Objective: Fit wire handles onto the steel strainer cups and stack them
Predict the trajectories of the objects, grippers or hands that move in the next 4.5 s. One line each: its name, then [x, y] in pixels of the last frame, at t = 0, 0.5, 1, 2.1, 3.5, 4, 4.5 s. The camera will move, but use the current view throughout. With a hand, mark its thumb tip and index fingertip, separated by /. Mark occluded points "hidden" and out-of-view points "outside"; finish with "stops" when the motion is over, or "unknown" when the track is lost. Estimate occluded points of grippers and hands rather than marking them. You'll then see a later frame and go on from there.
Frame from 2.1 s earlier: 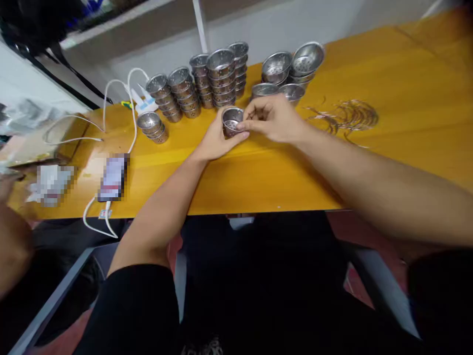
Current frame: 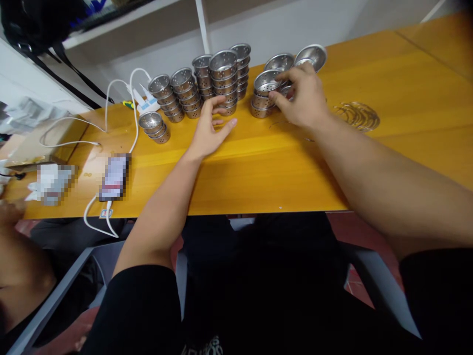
steel strainer cup: [152, 122] [154, 119] [154, 117] [221, 118] [234, 118] [237, 123] [238, 124]
curved wire handle: hidden hidden [280, 121] [275, 126] [255, 103] [250, 113] [245, 116]
left hand: [234, 126]/[225, 100] [171, 120]/[155, 106] [171, 114]/[145, 109] [230, 136]/[222, 105] [243, 134]/[233, 105] [251, 142]/[239, 112] [252, 139]/[240, 112]
right hand: [270, 92]/[274, 81] [279, 124]/[282, 118] [288, 122]/[285, 123] [279, 134]/[283, 132] [246, 106]/[251, 108] [239, 116]/[242, 119] [235, 114]/[240, 112]

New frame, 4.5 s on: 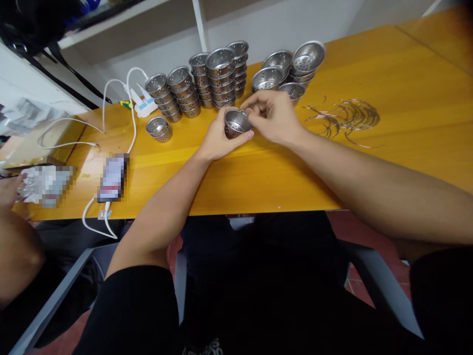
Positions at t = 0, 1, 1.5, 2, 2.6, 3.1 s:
steel strainer cup: [236, 123] [234, 123] [231, 119] [231, 120] [246, 95] [299, 81]
curved wire handle: [244, 114] [237, 126] [234, 119] [233, 121] hidden hidden
left hand: [251, 138]/[239, 111] [247, 140]/[239, 113] [242, 136]/[232, 104] [242, 139]/[235, 103] [239, 134]/[233, 103] [233, 123]/[227, 100]
right hand: [233, 113]/[239, 111] [233, 129]/[245, 123] [241, 127]/[240, 120] [239, 139]/[231, 129] [251, 114]/[258, 105] [306, 88]/[310, 86]

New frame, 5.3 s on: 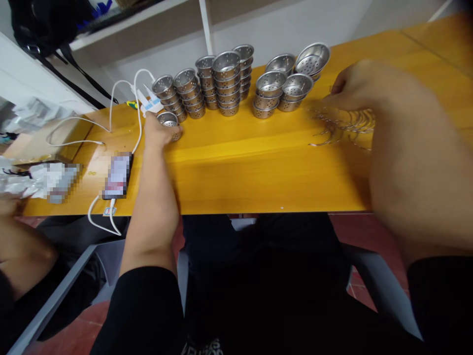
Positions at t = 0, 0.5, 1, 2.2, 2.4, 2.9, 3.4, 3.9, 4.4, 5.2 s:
steel strainer cup: [167, 121] [171, 103] [230, 120] [238, 122] stops
curved wire handle: [321, 105] [348, 39] [255, 101] [250, 109] [249, 108] [250, 107] [251, 111] [251, 112] [252, 102] [252, 112]
left hand: [181, 130]/[162, 111] [196, 112]/[168, 95] [241, 136]/[229, 110] unknown
right hand: [322, 106]/[330, 102] [350, 47]/[342, 46] [250, 109]/[256, 106] [237, 113]/[251, 112] [237, 114]/[251, 112] [239, 112]/[252, 112] [236, 117]/[251, 116] [239, 117]/[250, 116] [243, 107]/[255, 108] [239, 118]/[251, 115]

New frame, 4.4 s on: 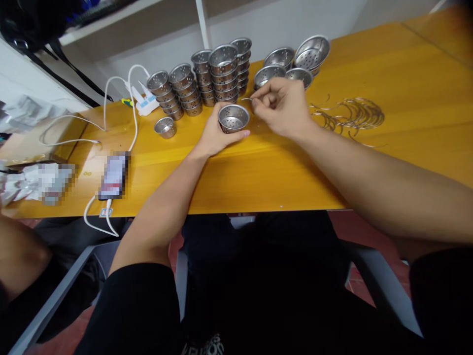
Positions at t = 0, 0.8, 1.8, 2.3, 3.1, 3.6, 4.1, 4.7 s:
steel strainer cup: [237, 119] [237, 118] [236, 122] [237, 123] [234, 119] [232, 118] [233, 118] [270, 57]
curved wire handle: [250, 99] [250, 109] [246, 118] [239, 125] [237, 119] [235, 118] [235, 119] hidden
right hand: [241, 104]/[253, 104] [237, 115]/[249, 112] [251, 124]/[248, 119] [240, 131]/[249, 122] [241, 121]/[244, 114] [244, 128]/[240, 122] [240, 134]/[240, 125] [276, 78]/[273, 73]

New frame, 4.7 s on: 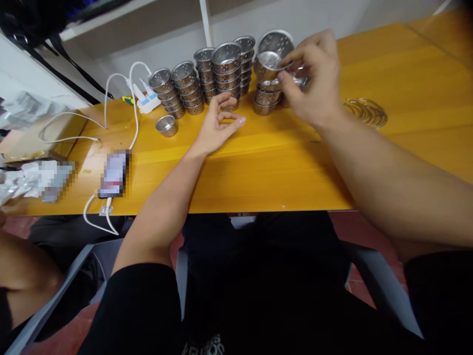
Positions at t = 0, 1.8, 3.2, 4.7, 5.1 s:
steel strainer cup: [273, 55] [275, 65] stops
steel strainer cup: [167, 125] [179, 119] [228, 116] stops
curved wire handle: hidden hidden [279, 75] [256, 111] [257, 109]
left hand: [243, 122]/[233, 93] [189, 127]/[181, 118] [233, 137]/[226, 106] [241, 137]/[228, 109] [237, 135]/[228, 105]

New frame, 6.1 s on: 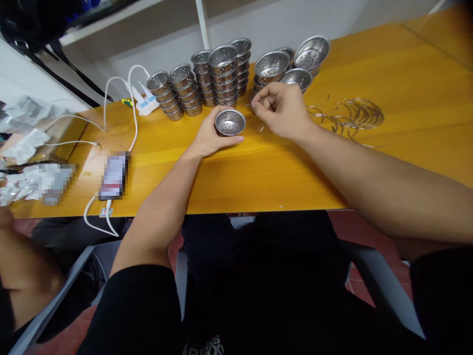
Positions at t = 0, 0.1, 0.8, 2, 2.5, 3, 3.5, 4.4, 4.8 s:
steel strainer cup: [230, 123] [227, 122] [232, 121] [239, 124] [236, 123] [235, 123] [233, 122] [231, 120] [261, 124]
curved wire handle: [253, 107] [254, 107] [254, 108] [244, 116] [239, 124] [238, 126] [236, 123] [233, 121] hidden
left hand: [241, 144]/[233, 112] [241, 144]/[233, 112] [241, 140]/[234, 108] [251, 138]/[239, 114] [248, 139]/[240, 113] [247, 140]/[239, 114] [244, 139]/[237, 112] [243, 138]/[234, 109] [239, 135]/[232, 111]
right hand: [242, 105]/[254, 109] [242, 105]/[253, 109] [241, 107]/[254, 110] [235, 115]/[245, 116] [240, 127]/[248, 119] [235, 130]/[246, 122] [237, 123]/[243, 117] [236, 140]/[241, 129] [268, 133]/[272, 122]

